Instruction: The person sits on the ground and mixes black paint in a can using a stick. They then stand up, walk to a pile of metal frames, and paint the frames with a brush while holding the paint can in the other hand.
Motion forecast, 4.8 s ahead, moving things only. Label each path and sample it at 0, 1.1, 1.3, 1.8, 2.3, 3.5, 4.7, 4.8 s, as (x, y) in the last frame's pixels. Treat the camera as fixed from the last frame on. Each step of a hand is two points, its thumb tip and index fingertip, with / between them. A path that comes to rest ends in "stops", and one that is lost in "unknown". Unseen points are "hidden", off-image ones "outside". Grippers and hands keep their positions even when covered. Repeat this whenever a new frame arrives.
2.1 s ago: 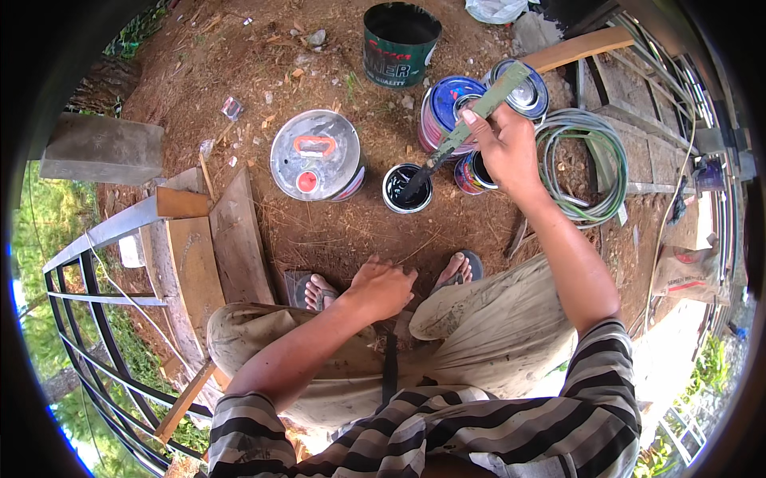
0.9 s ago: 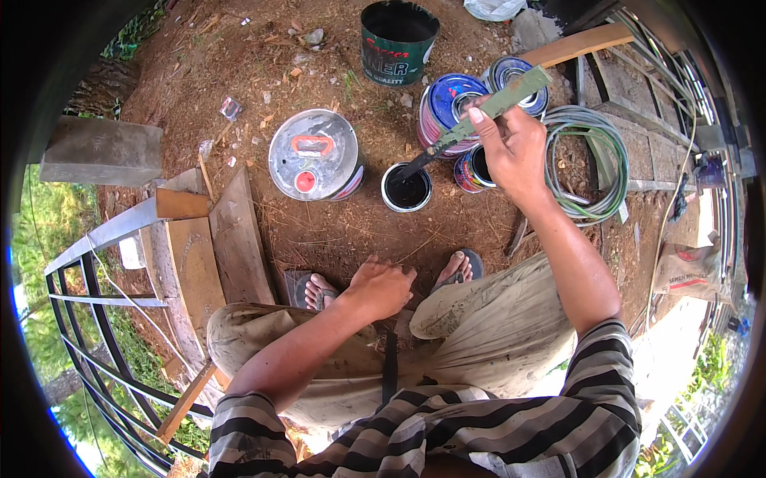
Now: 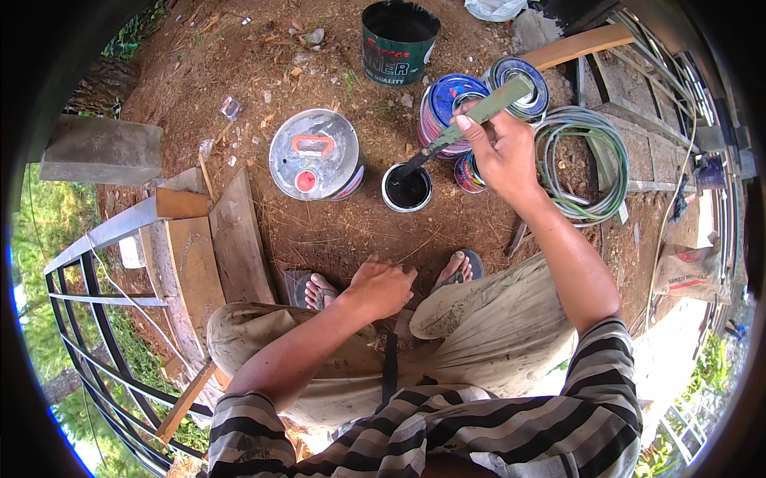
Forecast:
flat green stirring stick: (464, 125) (458, 132) (460, 131) (464, 128) (458, 136) (434, 154) (436, 147) (431, 155)
right hand: (461, 118)/(462, 112) (451, 133)/(451, 123) (453, 130)/(454, 120) (456, 129)/(455, 120) (451, 137)/(450, 127) (428, 167)/(427, 153) (423, 174)/(435, 165) (421, 178)/(432, 169)

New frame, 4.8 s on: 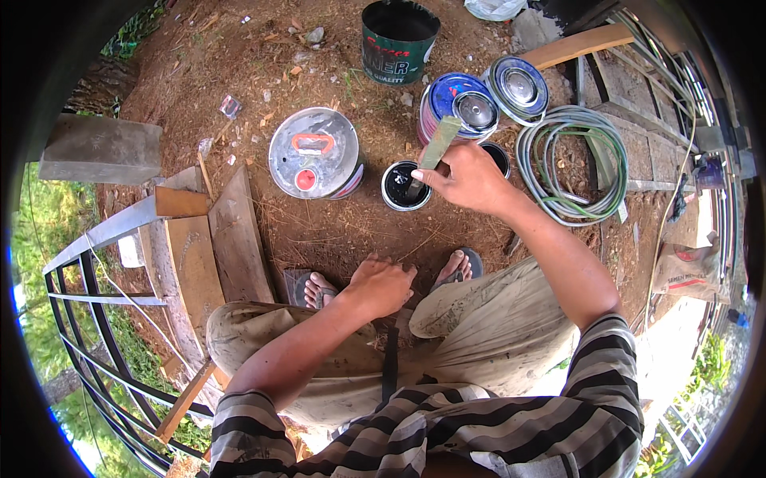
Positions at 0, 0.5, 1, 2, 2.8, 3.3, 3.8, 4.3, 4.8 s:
flat green stirring stick: (432, 153) (437, 153) (435, 154) (447, 145) (447, 147) (439, 144) (446, 146) (438, 151) (446, 143)
right hand: (422, 176)/(434, 168) (427, 169)/(428, 159) (427, 172)/(426, 162) (425, 164)/(429, 156) (427, 164)/(427, 153) (427, 165)/(427, 155) (425, 163)/(426, 152) (431, 165)/(433, 156) (432, 162)/(437, 153)

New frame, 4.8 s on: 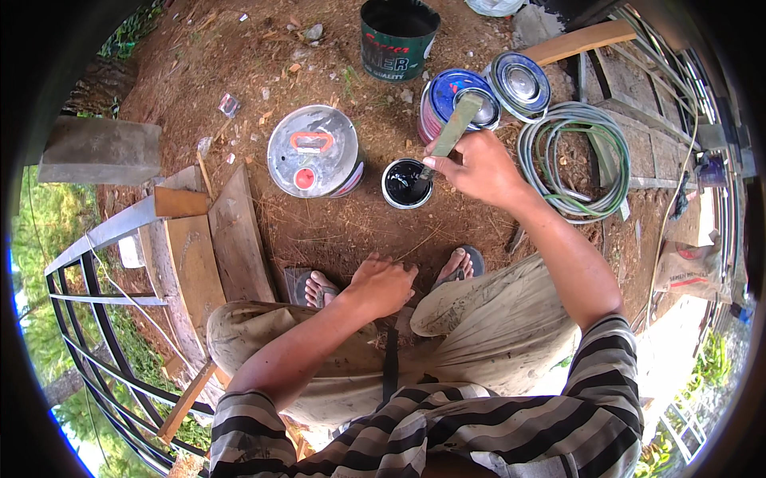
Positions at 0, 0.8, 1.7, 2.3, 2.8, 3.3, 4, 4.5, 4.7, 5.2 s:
flat green stirring stick: (445, 141) (495, 120) (496, 120) (504, 117) (487, 124) (475, 136) (470, 143) (466, 147) stops
right hand: (431, 161)/(436, 151) (480, 118)/(484, 113) (482, 116)/(486, 112) (491, 113)/(494, 114) (470, 126)/(474, 118) (455, 146)/(455, 135) (446, 158)/(449, 146) (444, 168)/(445, 155) (440, 168)/(442, 156) (437, 169)/(439, 156)

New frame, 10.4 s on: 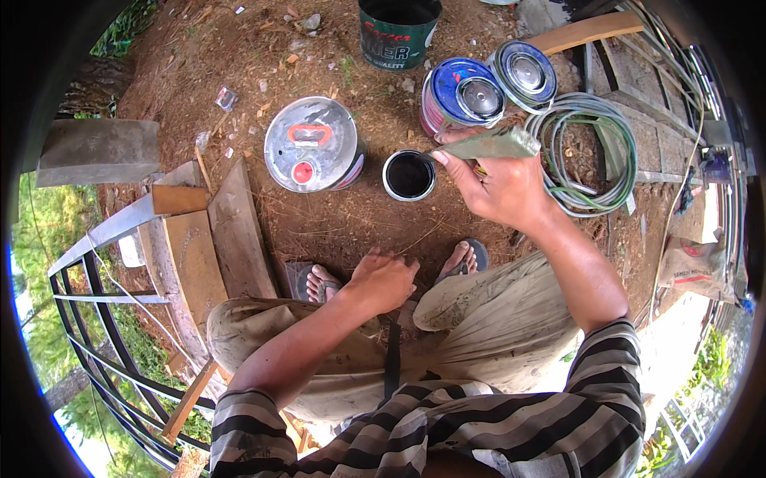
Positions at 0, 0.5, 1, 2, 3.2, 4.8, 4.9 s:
flat green stirring stick: (470, 147) (472, 142) (474, 142) (474, 145) (479, 138) stops

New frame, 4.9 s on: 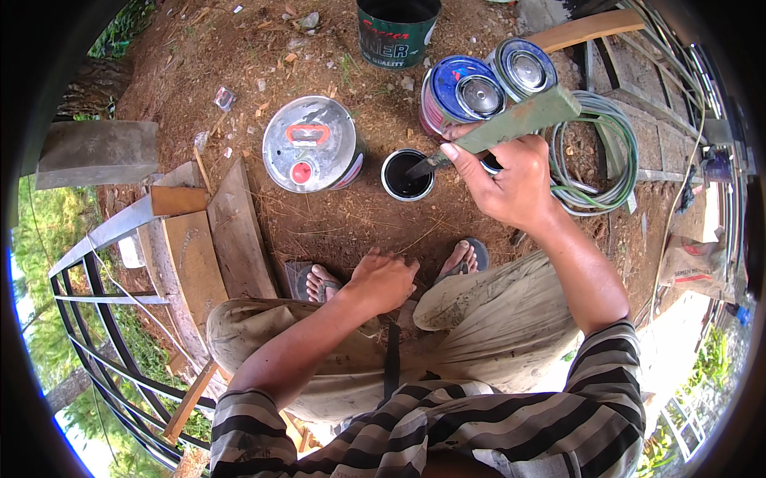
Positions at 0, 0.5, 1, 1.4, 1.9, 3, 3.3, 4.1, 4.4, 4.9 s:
flat green stirring stick: (482, 136) (484, 134) (485, 133) (488, 130) (489, 128) (491, 122) (500, 118) (494, 120) (486, 124) (473, 131)
right hand: (450, 149)/(456, 134) (451, 145)/(458, 134) (453, 144)/(460, 132) (455, 143)/(462, 131) (456, 142)/(461, 129) (462, 134)/(471, 130) (469, 126)/(476, 122) (466, 129)/(472, 119) (456, 138)/(461, 123) (446, 149)/(451, 136)

